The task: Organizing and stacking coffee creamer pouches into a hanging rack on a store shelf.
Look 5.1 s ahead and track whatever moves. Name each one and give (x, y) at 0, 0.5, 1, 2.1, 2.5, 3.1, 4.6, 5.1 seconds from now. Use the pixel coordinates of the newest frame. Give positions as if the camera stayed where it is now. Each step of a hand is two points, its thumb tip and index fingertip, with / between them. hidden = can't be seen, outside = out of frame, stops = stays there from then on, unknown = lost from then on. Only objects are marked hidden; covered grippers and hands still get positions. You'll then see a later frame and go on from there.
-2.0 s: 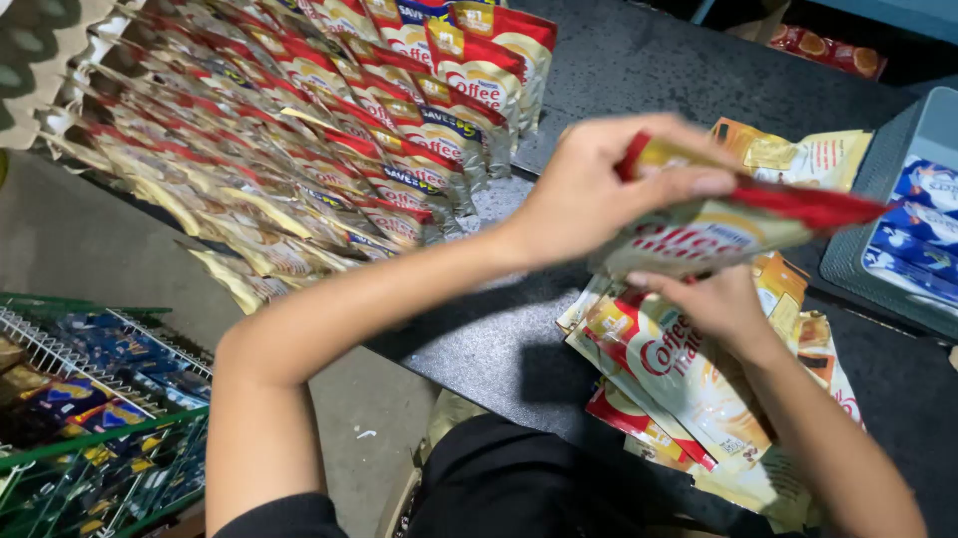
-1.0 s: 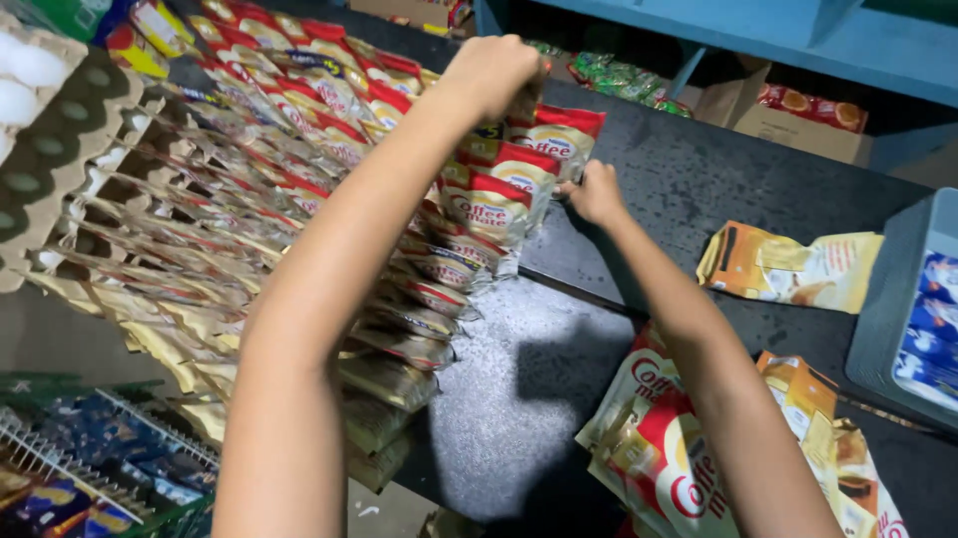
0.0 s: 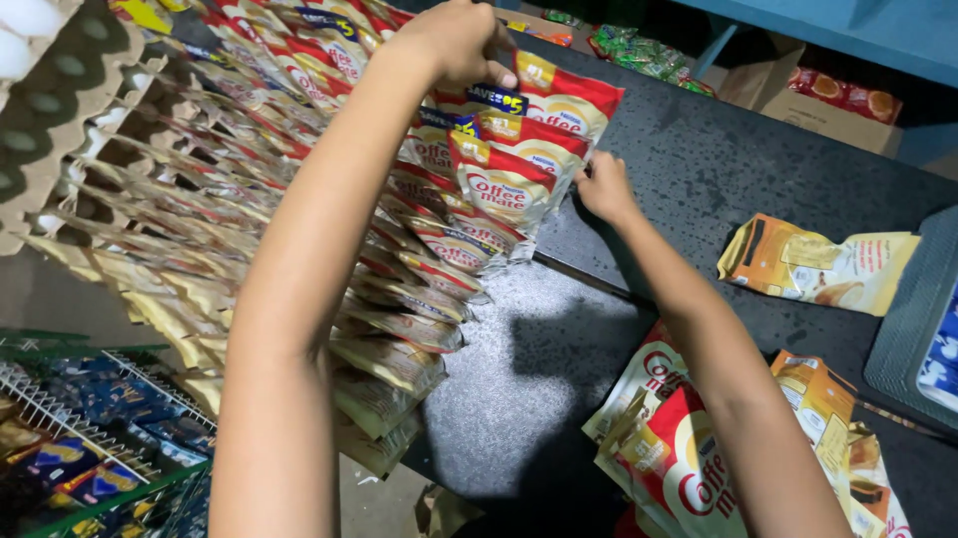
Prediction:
red and cream Coffee-mate pouch: (566, 114) (577, 114) hidden (536, 69) stops
red and cream Coffee-mate pouch: hidden hidden (767, 461) (751, 518) (453, 481) (591, 534) (647, 507) outside
left hand: (506, 85)/(502, 53) (520, 70)/(522, 55) unknown
right hand: (568, 170)/(567, 156) (569, 179)/(569, 155) (680, 211)/(698, 143) (807, 517)/(824, 493) (537, 505)/(520, 460) outside/(602, 508) outside/(666, 449) outside/(553, 496)

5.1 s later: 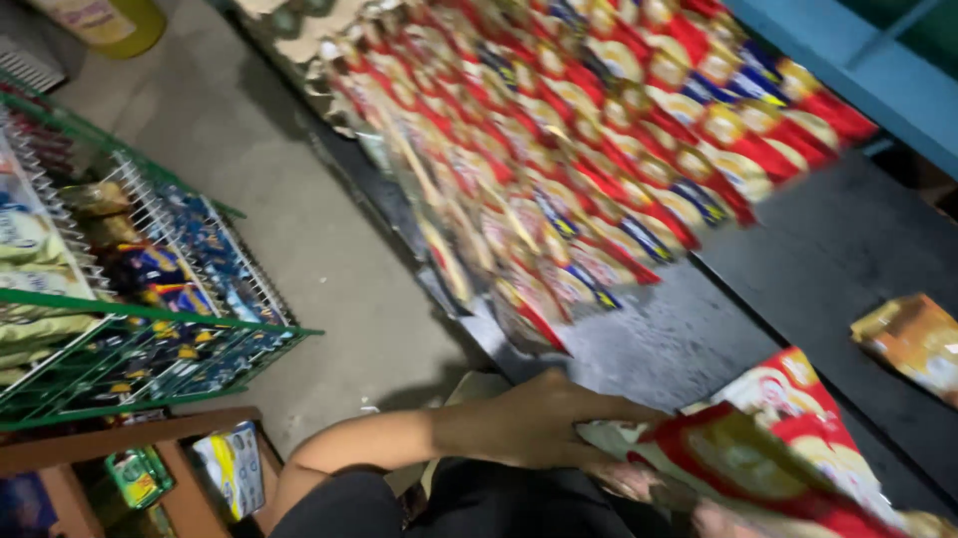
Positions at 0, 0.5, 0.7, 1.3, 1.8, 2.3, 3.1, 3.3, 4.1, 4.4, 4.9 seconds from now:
red and cream Coffee-mate pouch: (733, 471) (242, 121) (272, 131) (317, 146) (325, 149) (324, 145) (312, 123) (312, 123) (312, 123) (319, 134) (325, 130)
left hand: (624, 473)/(663, 416) (360, 241)/(372, 204) (364, 220)/(375, 195) (442, 261)/(389, 216) (447, 251)/(407, 212) (417, 248)/(402, 212) (435, 282)/(424, 260) (443, 286)/(440, 271) (416, 278)/(409, 262) (411, 257)/(388, 214) (421, 260)/(362, 198)
right hand: outside/(694, 489) (389, 231)/(401, 185) (350, 177)/(362, 163) (362, 167)/(380, 162) (360, 158)/(373, 151) (363, 158)/(373, 151) (412, 198)/(455, 179) (390, 203)/(422, 175) (391, 195)/(412, 154) (399, 193)/(412, 149) (401, 190)/(414, 146)

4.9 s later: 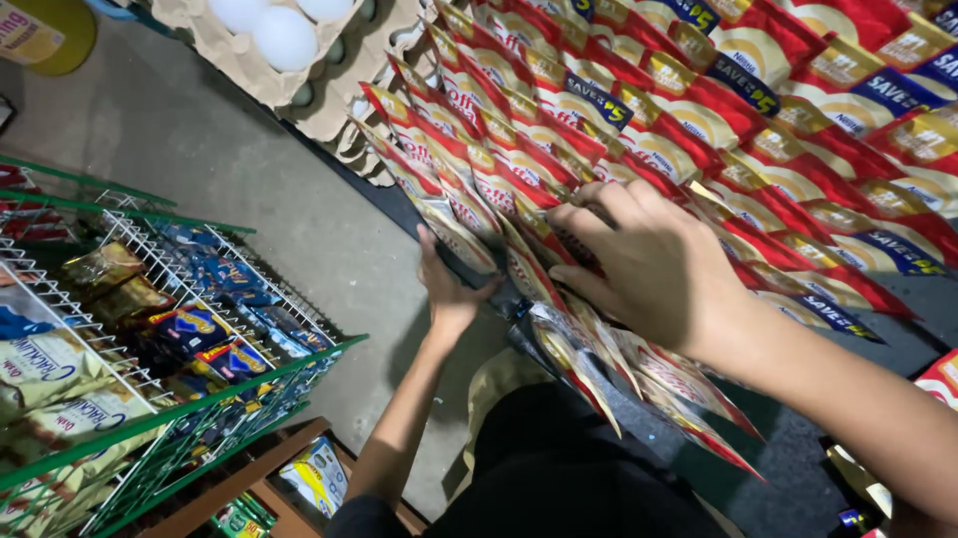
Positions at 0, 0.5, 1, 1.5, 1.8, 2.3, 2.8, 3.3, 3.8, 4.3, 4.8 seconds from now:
red and cream Coffee-mate pouch: (457, 236) (455, 237) (474, 215) (474, 215) (474, 215) (474, 215) (474, 215) (474, 215) (474, 215) hidden hidden
red and cream Coffee-mate pouch: hidden hidden hidden (936, 503) (936, 503) (936, 503) (936, 503) (936, 503) (936, 503) outside outside
left hand: (502, 282)/(421, 231) (498, 276)/(429, 226) (516, 342)/(498, 313) (558, 348)/(582, 370) (562, 335)/(592, 366) (548, 354)/(567, 370) (530, 358)/(547, 350) (567, 372)/(589, 370) (634, 418)/(617, 421) outside outside
right hand: (558, 276)/(560, 213) (549, 391)/(527, 330) (749, 397)/(743, 383) (677, 417)/(695, 378) (710, 425)/(702, 393) (671, 428)/(703, 379) (720, 459)/(746, 443) (717, 464)/(733, 455) (779, 486)/(795, 481) outside outside

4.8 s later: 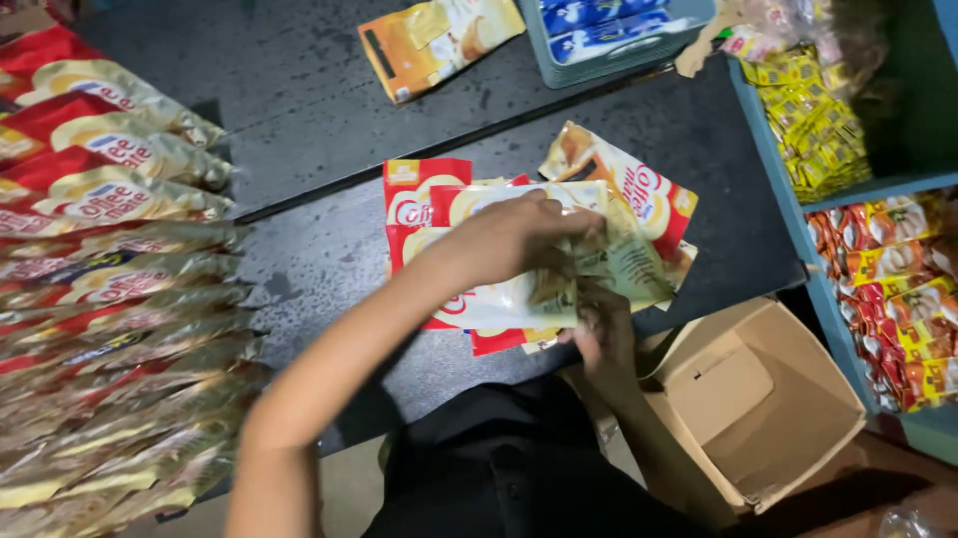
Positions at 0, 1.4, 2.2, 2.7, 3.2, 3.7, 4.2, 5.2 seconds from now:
red and cream Coffee-mate pouch: (539, 262) (425, 228) (263, 145) (63, 73) outside (9, 55) outside hidden
Coffee-mate pouch with blue promo strip: (440, 39) (440, 39) (440, 39) (440, 39) (440, 39) (440, 39) (440, 39) (445, 164)
left hand: (562, 273)/(593, 234) (284, 267)/(244, 228) (43, 243)/outside unknown
right hand: (581, 321)/(589, 297) (506, 255)/(505, 211) (285, 124)/(272, 68) unknown

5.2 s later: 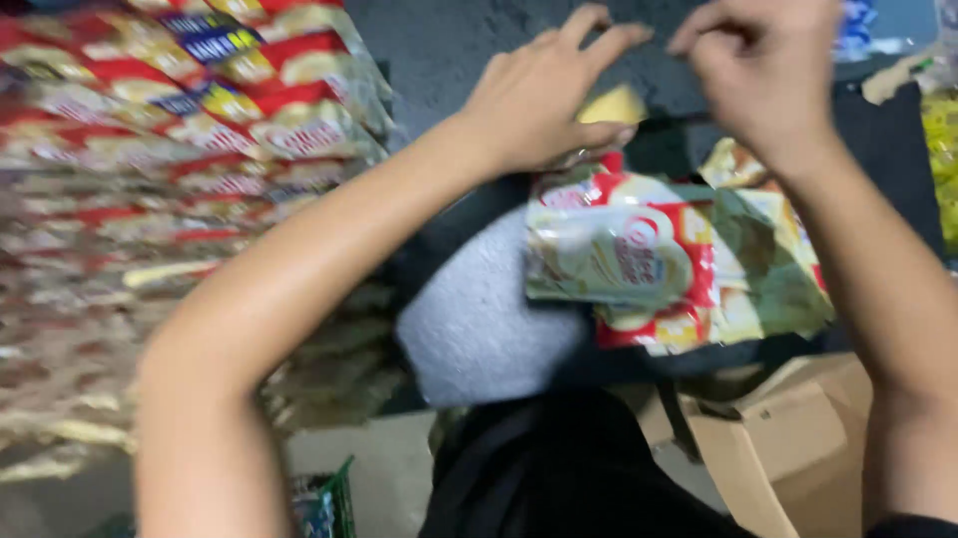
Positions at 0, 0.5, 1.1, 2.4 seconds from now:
Coffee-mate pouch with blue promo strip: (602, 120) (569, 168) (661, 182) (663, 168)
left hand: (612, 138)/(636, 34) (611, 136)/(612, 116) (604, 229)/(616, 204) (541, 227)/(527, 211)
right hand: (696, 39)/(667, 42) (629, 216)/(627, 166) (710, 205)/(732, 175) (781, 162)/(783, 183)

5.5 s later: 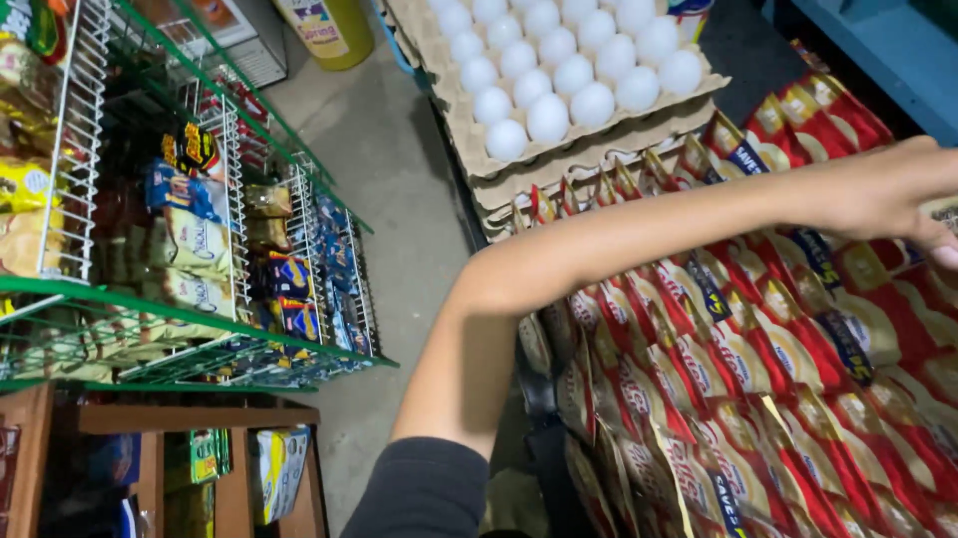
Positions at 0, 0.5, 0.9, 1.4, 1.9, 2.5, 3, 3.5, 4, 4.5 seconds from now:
Coffee-mate pouch with blue promo strip: (940, 221) outside outside outside outside hidden hidden hidden hidden hidden

